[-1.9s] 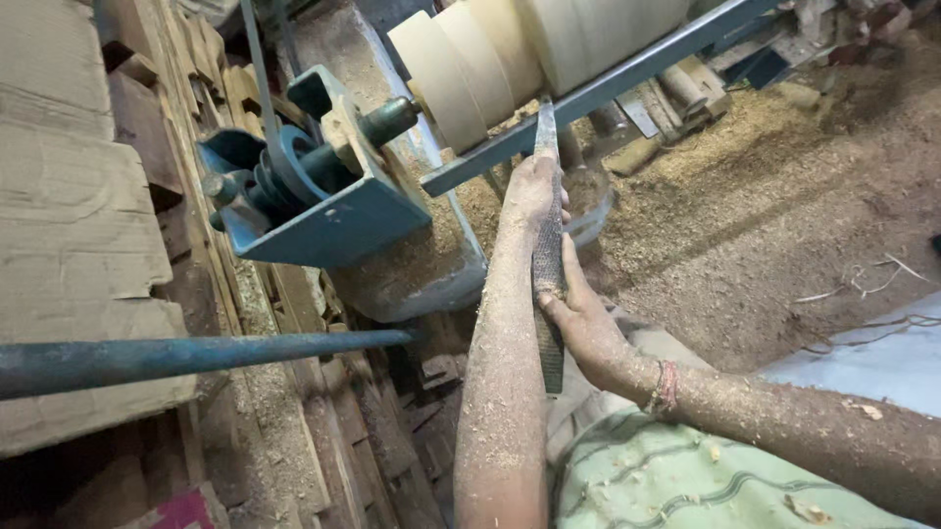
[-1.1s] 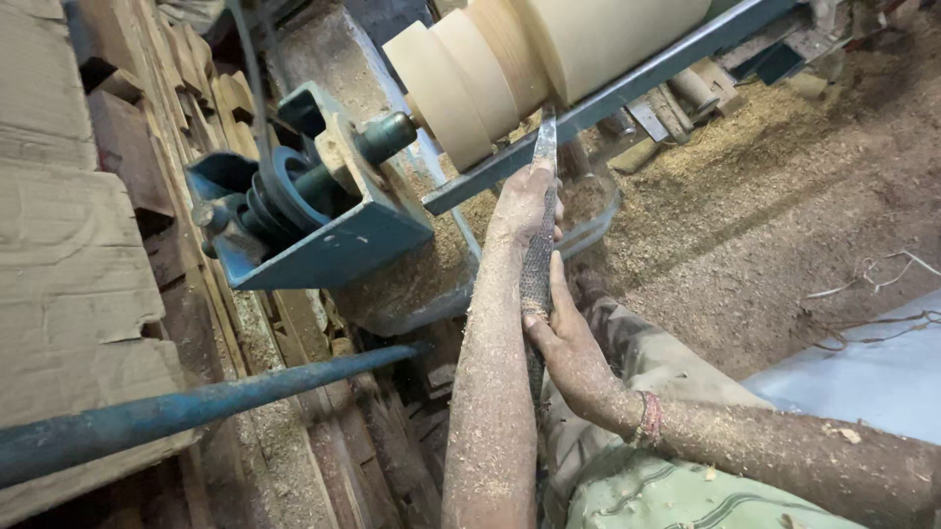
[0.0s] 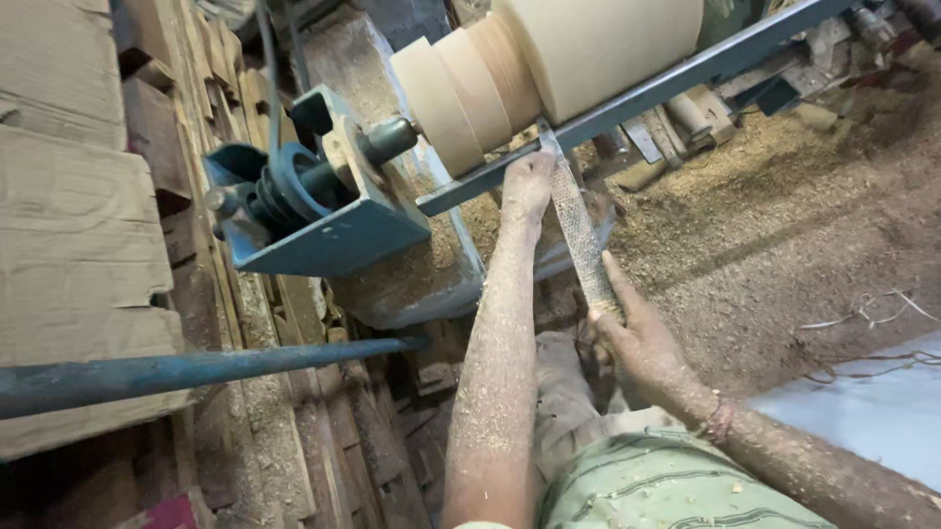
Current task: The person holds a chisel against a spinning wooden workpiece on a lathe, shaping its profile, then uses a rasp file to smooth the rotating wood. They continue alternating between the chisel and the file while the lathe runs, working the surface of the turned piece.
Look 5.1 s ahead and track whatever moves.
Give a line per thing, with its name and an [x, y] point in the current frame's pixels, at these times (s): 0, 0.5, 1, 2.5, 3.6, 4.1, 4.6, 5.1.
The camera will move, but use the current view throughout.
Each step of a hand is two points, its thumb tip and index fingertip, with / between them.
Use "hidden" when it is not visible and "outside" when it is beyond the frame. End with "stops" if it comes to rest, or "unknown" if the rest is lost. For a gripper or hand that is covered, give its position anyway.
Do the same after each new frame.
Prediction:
long metal rasp file with chisel tip: [587, 257] [638, 242] [660, 220] [643, 232] [624, 251] [640, 231] [637, 227] [646, 210]
left hand: [551, 150]/[561, 171] [554, 138]/[574, 151] [556, 138]/[573, 156] [539, 145]/[561, 155] [526, 152]/[546, 159] stops
right hand: [593, 319]/[609, 253] [652, 293]/[653, 226] [686, 264]/[673, 199] [666, 274]/[652, 208] [642, 293]/[634, 225] [665, 266]/[647, 205] [666, 263]/[648, 208] [688, 246]/[664, 202]

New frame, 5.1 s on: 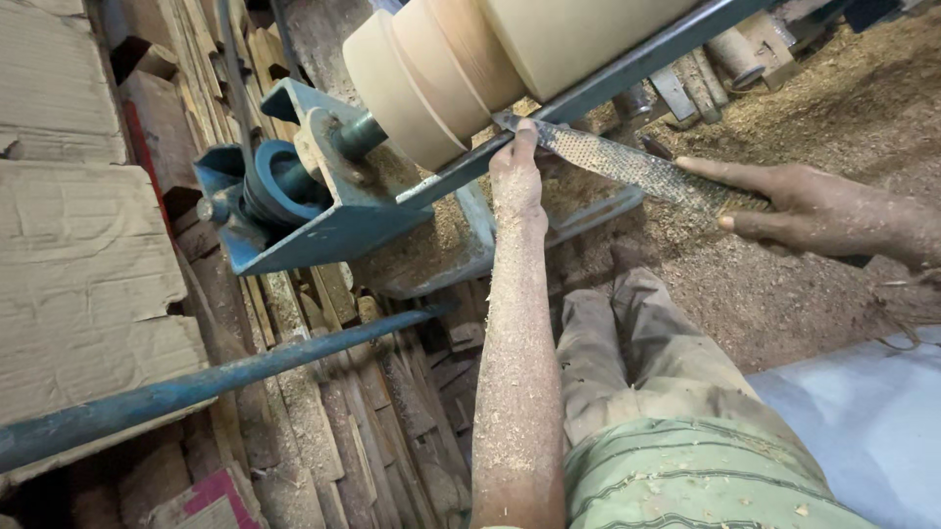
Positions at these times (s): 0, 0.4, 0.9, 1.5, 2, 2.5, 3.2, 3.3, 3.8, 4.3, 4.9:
long metal rasp file with chisel tip: [669, 184] [683, 180] [683, 182] [686, 180] [687, 180] [681, 176] [640, 221] [630, 227] [630, 228] [670, 206] [623, 233]
left hand: [525, 123]/[550, 130] [526, 124]/[546, 137] [529, 123]/[548, 139] [533, 117]/[555, 129] [532, 112]/[552, 136] [536, 103]/[557, 111] [549, 97]/[570, 107] [551, 96]/[570, 106] [555, 92]/[572, 112] [546, 97]/[564, 104] [562, 130]/[573, 135]
right hand: [718, 229]/[693, 172] [732, 223]/[700, 164] [732, 226]/[704, 166] [730, 223]/[707, 163] [724, 220]/[704, 161] [714, 221]/[689, 152] [655, 282]/[659, 207] [640, 291]/[651, 217] [637, 292]/[653, 217] [680, 261]/[677, 184] [638, 290]/[645, 217]

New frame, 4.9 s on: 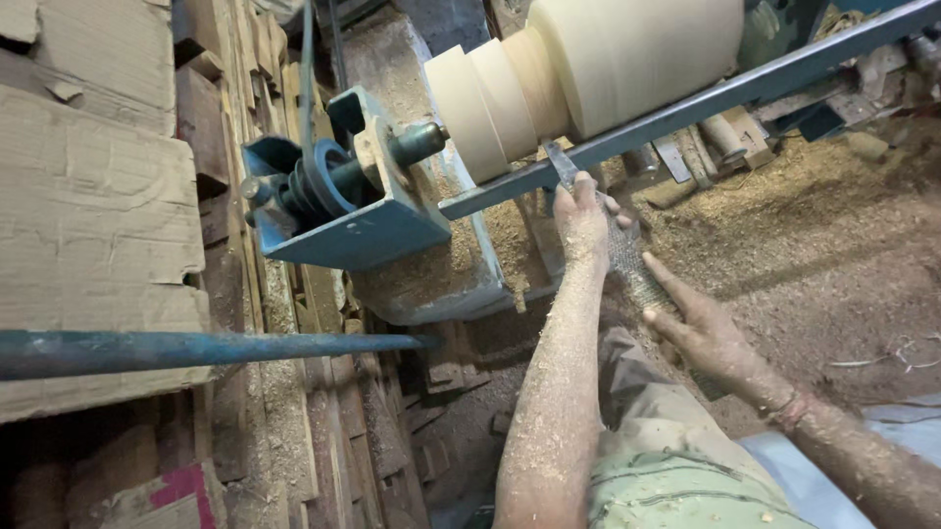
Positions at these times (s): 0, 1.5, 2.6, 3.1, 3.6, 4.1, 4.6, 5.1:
long metal rasp file with chisel tip: [629, 267] [634, 278] [591, 284] [582, 291] [577, 284] [605, 281] [579, 287] [569, 286]
right hand: [643, 318]/[650, 255] [638, 327]/[654, 268] [587, 339]/[612, 280] [571, 337]/[602, 281] [565, 329]/[595, 269] [596, 328]/[621, 267] [565, 334]/[598, 274] [552, 330]/[586, 273]

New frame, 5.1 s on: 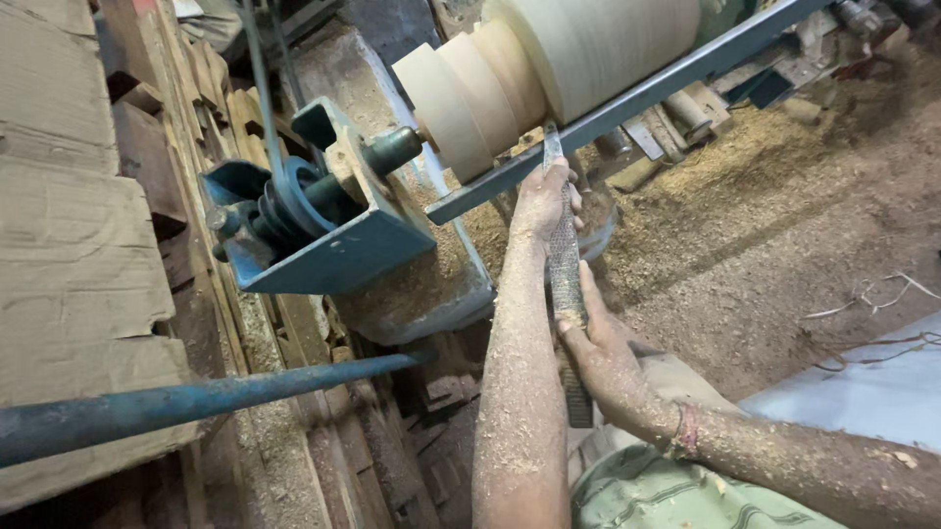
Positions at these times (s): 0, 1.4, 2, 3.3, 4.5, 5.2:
long metal rasp file with chisel tip: [566, 275] [622, 260] [663, 229] [582, 277] [629, 251] [604, 262]
left hand: [560, 160]/[572, 179] [568, 145]/[584, 157] [570, 140]/[588, 149] [538, 154]/[555, 175] [550, 152]/[572, 167] [568, 148]/[585, 169]
right hand: [560, 321]/[582, 258] [630, 304]/[639, 239] [684, 271]/[674, 206] [596, 322]/[603, 263] [650, 293]/[642, 237] [610, 313]/[625, 250]

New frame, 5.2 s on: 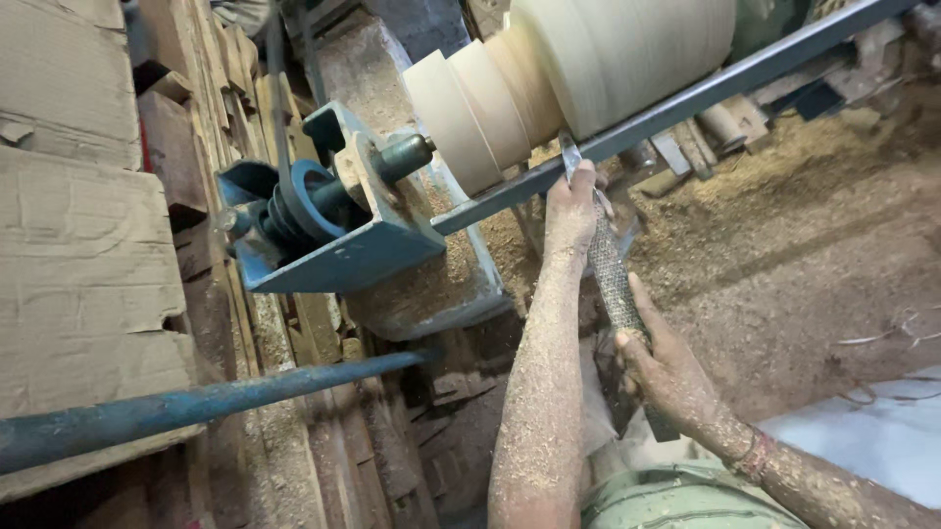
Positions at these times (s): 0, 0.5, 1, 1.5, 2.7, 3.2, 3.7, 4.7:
long metal rasp file with chisel tip: [615, 285] [677, 263] [692, 249] [647, 274] [639, 283] [698, 245] [659, 273] [605, 292]
left hand: [586, 162]/[603, 184] [596, 150]/[618, 166] [589, 148]/[613, 160] [588, 155]/[610, 175] [594, 154]/[614, 175] [598, 145]/[624, 160] [588, 156]/[605, 168] [589, 159]/[607, 185]
right hand: [615, 340]/[638, 274] [694, 309]/[697, 241] [715, 289]/[704, 223] [658, 327]/[667, 258] [639, 333]/[659, 266] [720, 289]/[710, 221] [672, 324]/[676, 251] [597, 345]/[625, 275]

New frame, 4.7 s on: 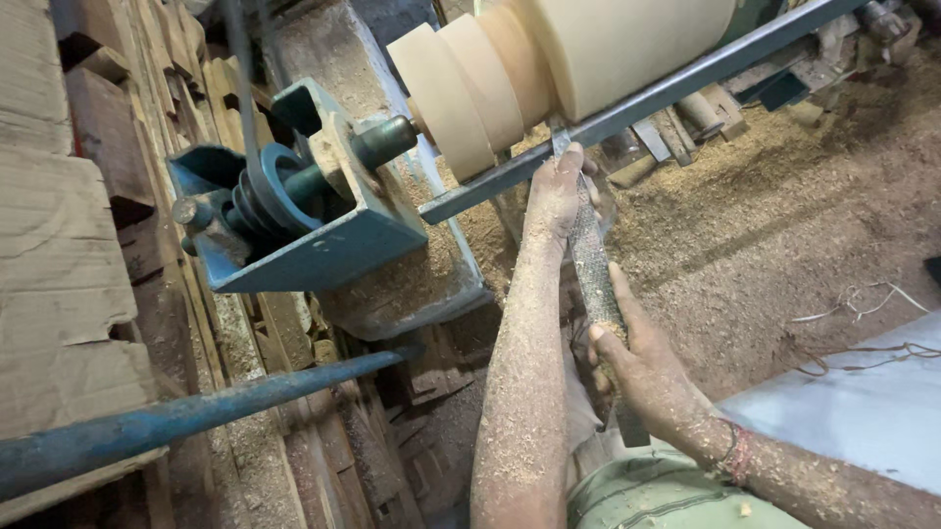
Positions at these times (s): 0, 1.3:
long metal rasp file with chisel tip: [595, 279] [535, 274]
left hand: [575, 145]/[592, 171] [554, 170]/[560, 193]
right hand: [592, 333]/[615, 261] [520, 336]/[554, 267]

